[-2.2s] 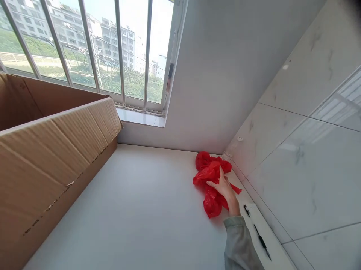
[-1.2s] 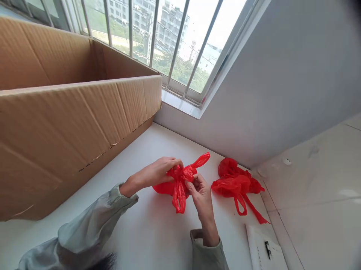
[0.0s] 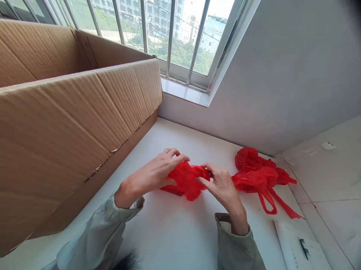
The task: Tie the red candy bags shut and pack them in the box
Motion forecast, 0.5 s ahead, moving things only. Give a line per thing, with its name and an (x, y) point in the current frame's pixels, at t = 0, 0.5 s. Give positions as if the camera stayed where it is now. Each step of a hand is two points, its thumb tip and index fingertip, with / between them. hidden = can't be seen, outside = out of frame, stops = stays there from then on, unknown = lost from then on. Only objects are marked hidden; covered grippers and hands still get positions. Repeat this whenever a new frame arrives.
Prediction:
left hand: (172, 177)/(184, 168) (176, 166)/(172, 167)
right hand: (201, 178)/(199, 172) (215, 169)/(210, 171)

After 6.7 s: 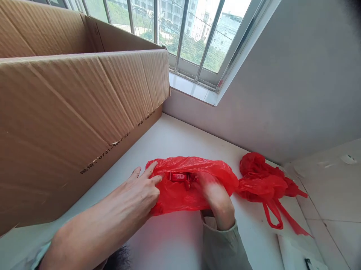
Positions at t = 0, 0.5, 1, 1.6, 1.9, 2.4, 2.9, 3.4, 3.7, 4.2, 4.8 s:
red plastic candy bag: (189, 184) (190, 177) (196, 178) (193, 188) stops
red and white wrapped candy: (179, 178) (186, 170) (194, 168) (197, 178) (197, 177) (188, 182) (192, 179) (191, 182) (194, 179) (193, 171) (192, 177)
left hand: (146, 193)/(165, 192) (158, 184)/(169, 193) (174, 191)/(183, 190) (193, 177)/(194, 176) (190, 177)/(187, 184) (186, 176)/(175, 186) (192, 179)/(189, 183) (198, 180)/(198, 187) (195, 182)/(197, 181) (200, 185)/(189, 181) (199, 197)/(187, 186)
right hand: (199, 173)/(187, 167) (195, 173)/(191, 170) (197, 172)/(189, 166) (199, 184)/(190, 178) (196, 184)/(192, 177) (211, 169)/(212, 177) (201, 169)/(201, 176) (200, 170)/(202, 181) (202, 167)/(204, 178) (202, 169)/(201, 164) (200, 175)/(200, 170)

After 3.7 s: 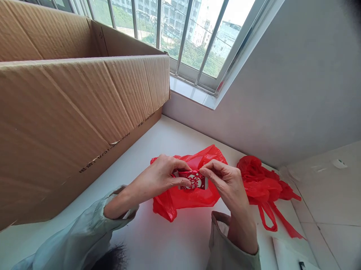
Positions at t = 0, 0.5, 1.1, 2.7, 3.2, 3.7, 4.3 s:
red plastic candy bag: (186, 187) (186, 187) (186, 187) (190, 177) (186, 177) (181, 178) (181, 180)
red and white wrapped candy: (192, 180) (191, 172) (189, 178) hidden hidden hidden hidden
left hand: (193, 183)/(194, 183) (197, 186)/(187, 182) (197, 197)/(185, 187) (178, 182)/(177, 192) (179, 185)/(169, 192) (164, 177)/(165, 187) (163, 177)/(164, 189)
right hand: (200, 169)/(202, 179) (200, 170)/(199, 166) (198, 176)/(198, 171) (198, 172)/(194, 170) (188, 173)/(191, 168) (188, 171)/(180, 169) (186, 175)/(178, 174)

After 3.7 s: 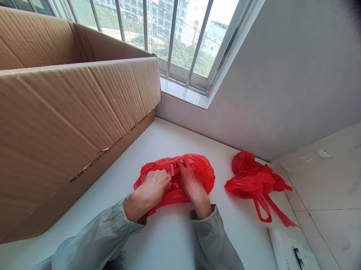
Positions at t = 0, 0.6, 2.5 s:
left hand: (161, 180)/(162, 190) (159, 180)/(161, 193) (123, 194)/(154, 175)
right hand: (184, 172)/(176, 171) (182, 177)/(175, 175) (220, 172)/(203, 163)

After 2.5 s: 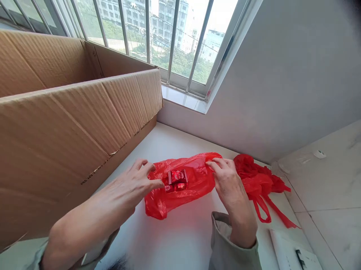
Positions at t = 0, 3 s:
red plastic candy bag: (180, 182) (174, 212)
left hand: (130, 194)/(158, 176) (196, 208)/(191, 215)
right hand: (219, 173)/(204, 165) (196, 199)/(180, 167)

